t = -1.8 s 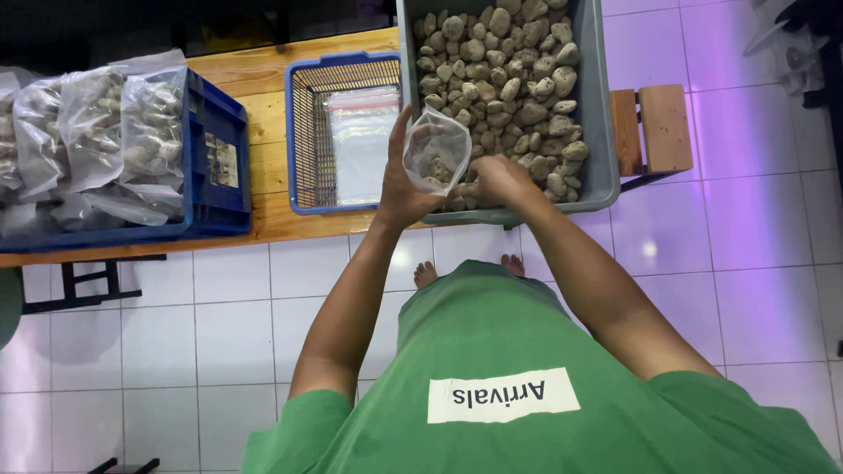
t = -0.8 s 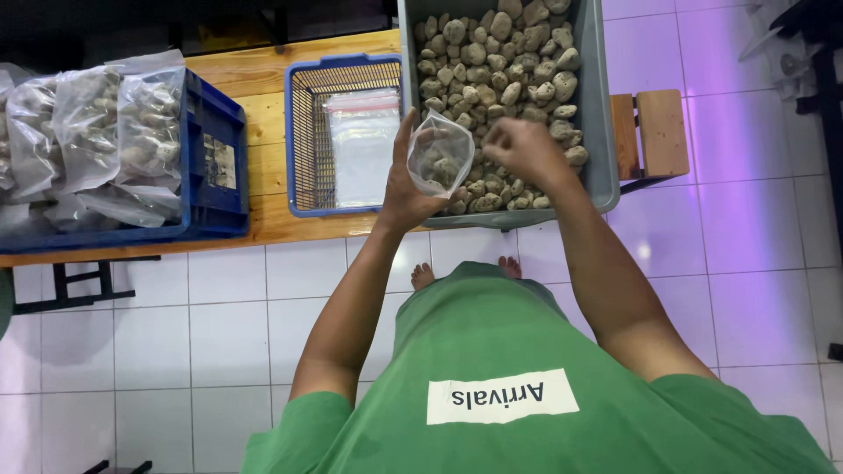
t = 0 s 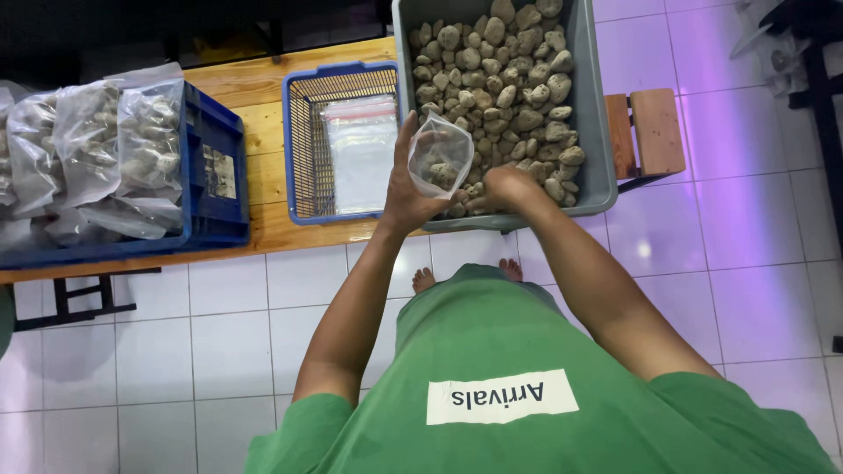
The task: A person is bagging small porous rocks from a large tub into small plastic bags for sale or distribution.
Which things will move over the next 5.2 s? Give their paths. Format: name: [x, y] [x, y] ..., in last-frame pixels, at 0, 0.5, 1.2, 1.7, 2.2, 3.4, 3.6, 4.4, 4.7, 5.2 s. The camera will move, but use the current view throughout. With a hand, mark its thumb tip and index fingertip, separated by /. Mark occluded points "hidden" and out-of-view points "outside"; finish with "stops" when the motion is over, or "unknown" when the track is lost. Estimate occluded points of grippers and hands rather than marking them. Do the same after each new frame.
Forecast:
open clear plastic zip bag: [440, 155] [430, 157] [428, 151] [424, 159] [432, 154] [443, 154] [456, 156] [454, 179] [446, 176] [458, 175]
left hand: [471, 193]/[409, 110] [462, 192]/[396, 111] [456, 190]/[397, 108] [453, 194]/[394, 115] [463, 190]/[404, 107] [478, 189]/[408, 104] [484, 189]/[416, 104] [493, 208]/[445, 136] [490, 209]/[437, 129] [483, 192]/[438, 133]
right hand: [471, 202]/[491, 196] [477, 211]/[484, 202] [474, 125]/[473, 134] [452, 206]/[456, 202] [448, 135]/[452, 104] [483, 123]/[472, 104] [493, 112]/[487, 101] [458, 185]/[461, 174] [452, 191]/[442, 170] [544, 168]/[538, 166]

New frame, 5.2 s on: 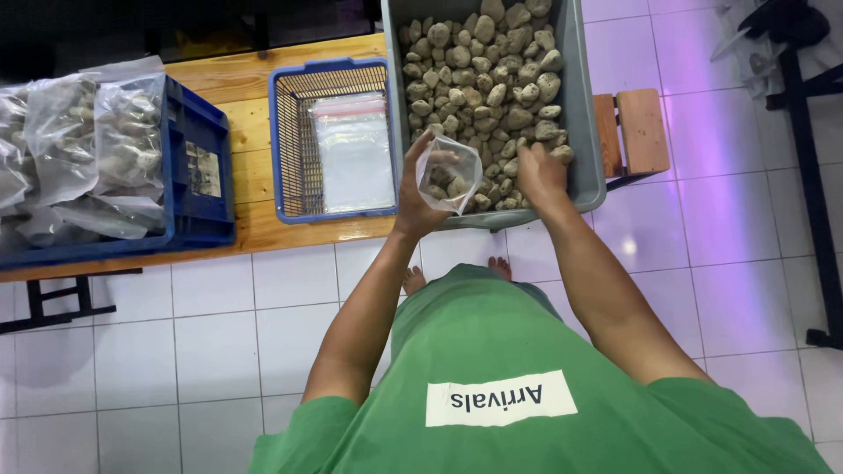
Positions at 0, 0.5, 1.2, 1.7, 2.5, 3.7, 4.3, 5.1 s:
left hand: [473, 192]/[428, 132] [473, 193]/[426, 123] [464, 199]/[417, 125] [467, 196]/[416, 120] [466, 196]/[415, 129] [466, 195]/[409, 122] [468, 193]/[414, 123] [475, 197]/[420, 125]
right hand: [532, 167]/[527, 165] [476, 139]/[485, 120] [482, 181]/[490, 185] [463, 137]/[469, 120] [488, 135]/[490, 118] [479, 148]/[480, 127] [473, 134]/[476, 130] [458, 148]/[462, 126]

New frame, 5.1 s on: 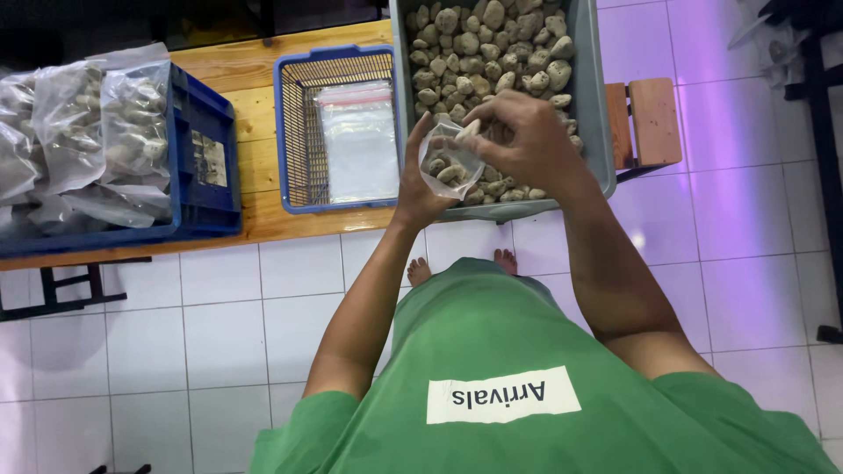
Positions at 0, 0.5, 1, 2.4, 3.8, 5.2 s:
open clear plastic zip bag: [450, 159] [453, 160] [456, 161] [499, 149] [499, 150] [501, 156]
left hand: [483, 188]/[428, 114] [478, 188]/[431, 118] [483, 188]/[433, 116] [516, 171]/[480, 101] [516, 184]/[482, 101] [519, 190]/[483, 105]
right hand: [467, 138]/[472, 115] [527, 157]/[523, 156] [499, 113]/[498, 97] [537, 176]/[540, 176] [544, 114]/[549, 90] [558, 110]/[563, 95]

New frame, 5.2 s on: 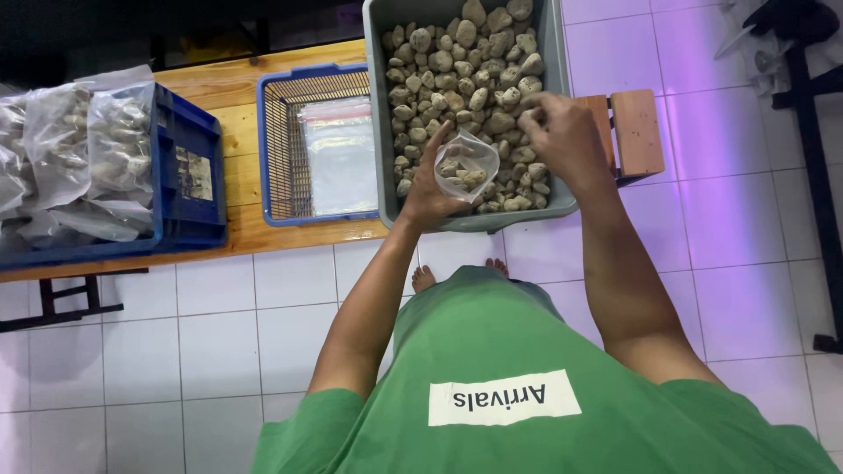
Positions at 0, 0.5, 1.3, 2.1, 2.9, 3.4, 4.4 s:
right hand: [521, 122]/[526, 108] [534, 154]/[538, 162] [520, 152]/[518, 146] [486, 132]/[486, 112] [496, 151]/[515, 114] [499, 125]/[508, 87] [481, 142]/[479, 119]

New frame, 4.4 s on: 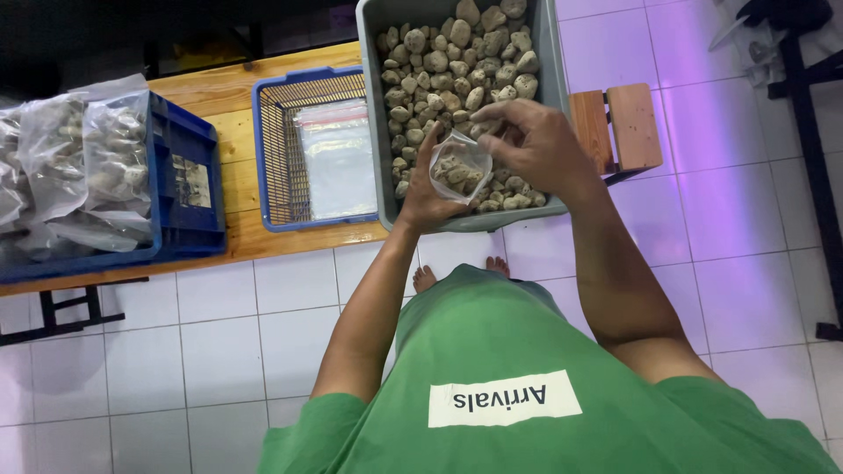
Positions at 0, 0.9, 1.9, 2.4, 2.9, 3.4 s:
right hand: [478, 143]/[476, 120] [509, 134]/[518, 123] [511, 151]/[520, 154] [500, 131]/[503, 126] [500, 163]/[498, 165] [480, 143]/[477, 128]

